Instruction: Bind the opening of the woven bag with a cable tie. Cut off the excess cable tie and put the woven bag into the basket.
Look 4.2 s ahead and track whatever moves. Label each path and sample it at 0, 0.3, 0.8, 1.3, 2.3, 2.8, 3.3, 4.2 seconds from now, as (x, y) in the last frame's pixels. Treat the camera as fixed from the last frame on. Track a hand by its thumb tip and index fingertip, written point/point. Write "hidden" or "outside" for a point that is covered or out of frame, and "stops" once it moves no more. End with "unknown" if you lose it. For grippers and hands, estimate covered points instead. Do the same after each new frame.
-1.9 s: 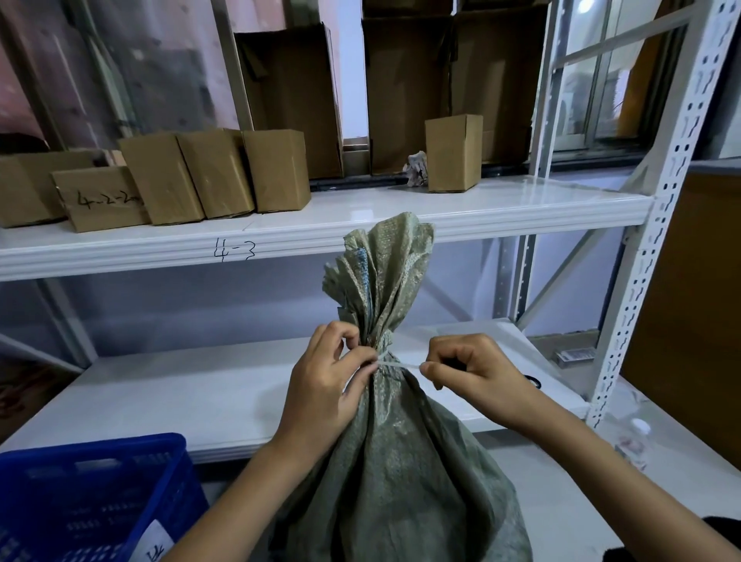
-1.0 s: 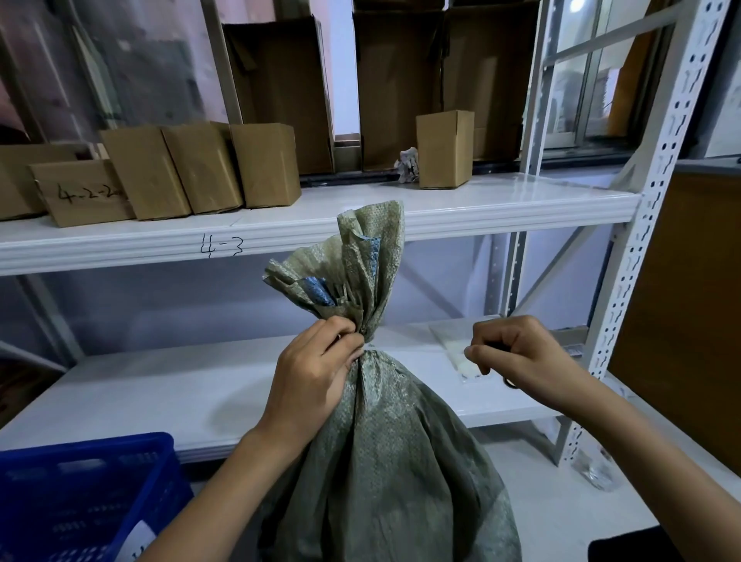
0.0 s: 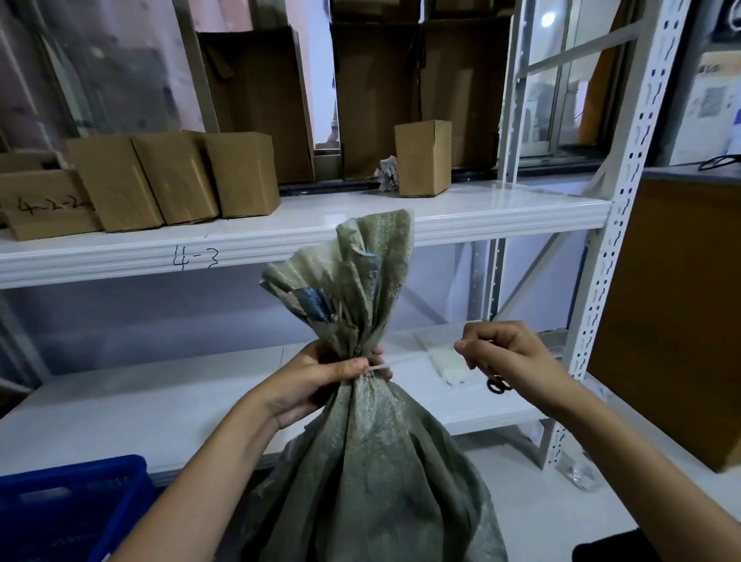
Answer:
green woven bag: (370, 446) (363, 436) (364, 434) (369, 425) (367, 385) (373, 385) (378, 385) (345, 425)
white cable tie: (388, 365) (392, 338) (395, 328) (398, 342) (376, 335) (383, 333) (389, 330) (374, 335)
black-handled scissors: (498, 382) (498, 382) (498, 382) (498, 382) (498, 382) (490, 380) (483, 377) (372, 406)
left hand: (373, 372)/(380, 356) (368, 346)/(361, 325) (362, 325)/(357, 308) (371, 341)/(364, 327) (362, 331)/(356, 325) unknown
right hand: (455, 344)/(473, 371) (465, 333)/(477, 358) (466, 321)/(481, 347) (460, 334)/(481, 357) (501, 400)/(504, 393) unknown

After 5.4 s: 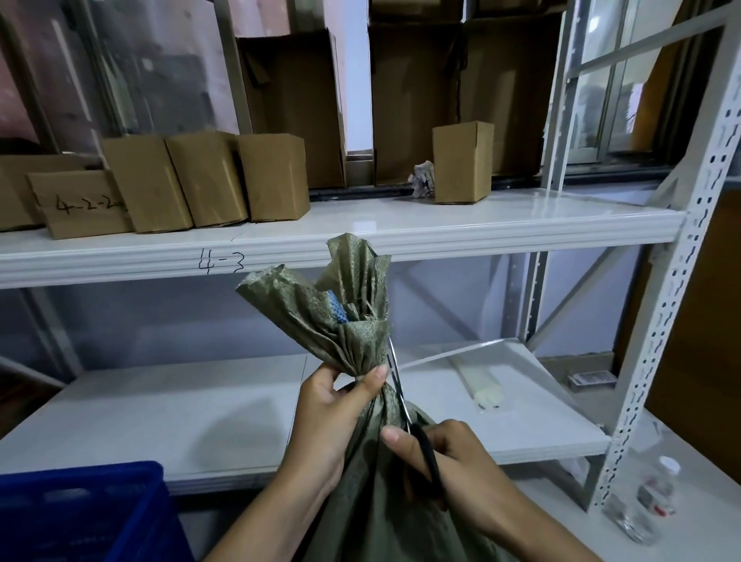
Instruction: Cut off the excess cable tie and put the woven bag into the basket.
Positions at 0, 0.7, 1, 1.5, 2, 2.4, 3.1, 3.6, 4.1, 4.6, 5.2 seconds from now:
green woven bag: (368, 458) (366, 465) (367, 466) (361, 471) (360, 477) (362, 483) (363, 485) (362, 488) (359, 485) (357, 486) (353, 488)
white cable tie: (423, 360) (422, 361) (421, 364) (410, 372) (408, 362) (411, 367) (418, 367) (423, 366) (416, 371) (410, 369) hidden
black-handled scissors: (412, 429) (408, 428) (407, 426) (399, 432) stops
left hand: (388, 367)/(381, 355) (384, 375)/(377, 355) (388, 375)/(381, 362) (377, 369)/(381, 361) (374, 369)/(378, 356) (378, 372)/(382, 360) (377, 372)/(383, 363) (386, 380)/(388, 371) (394, 388)/(389, 373) (385, 390)/(386, 383) (381, 382)/(381, 372)
right hand: (378, 430)/(405, 486) (375, 426)/(391, 506) (379, 426)/(400, 505) (375, 438)/(394, 507) (366, 438)/(395, 503) (372, 437)/(394, 506) (372, 436)/(401, 505) (377, 436)/(391, 507) (375, 436)/(386, 515) (371, 437)/(390, 514) (374, 442)/(395, 521)

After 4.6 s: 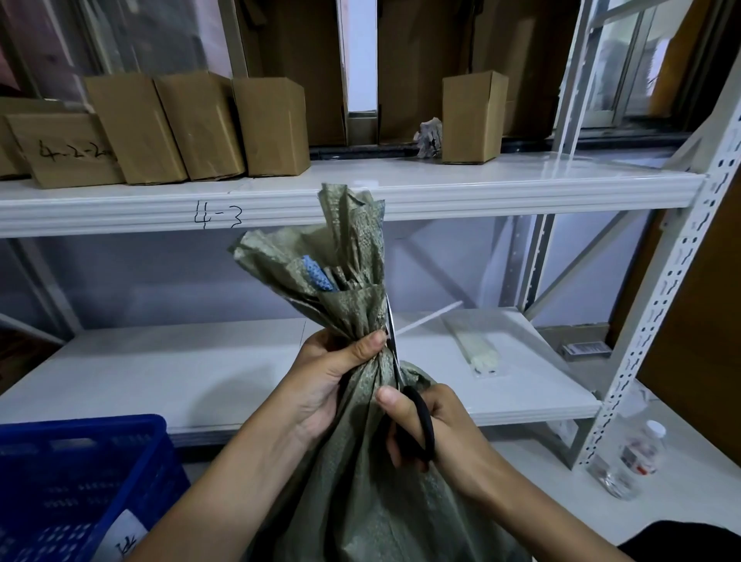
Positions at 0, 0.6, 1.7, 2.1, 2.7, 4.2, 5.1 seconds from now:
green woven bag: (359, 435) (354, 437) (356, 407) (371, 393) (386, 369) (378, 414) (386, 468)
white cable tie: (415, 324) hidden hidden hidden hidden (358, 322) (362, 319)
black-handled scissors: (403, 385) (402, 386) (445, 421) (517, 362) (511, 378) stops
left hand: (388, 345)/(390, 337) (385, 336)/(384, 327) (354, 319)/(359, 311) (367, 311)/(363, 309) (377, 312)/(375, 312) (374, 358)/(372, 335) (375, 444)/(340, 378)
right hand: (375, 387)/(391, 462) (377, 392)/(396, 468) (419, 436)/(489, 444) (500, 382)/(530, 399) (505, 379)/(528, 390) (459, 339)/(459, 340) (348, 376)/(353, 374)

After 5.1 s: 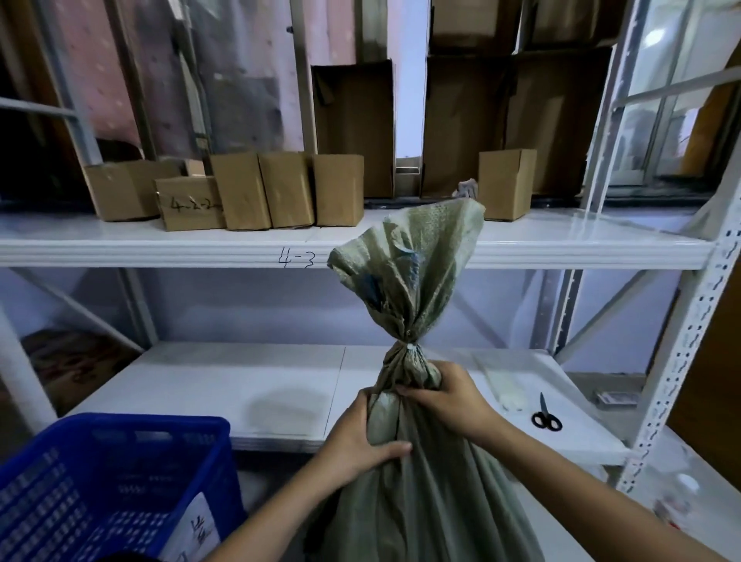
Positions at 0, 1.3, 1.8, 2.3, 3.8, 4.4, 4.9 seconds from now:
green woven bag: (423, 463) hidden hidden hidden outside stops
white cable tie: (408, 345) hidden hidden hidden outside outside outside

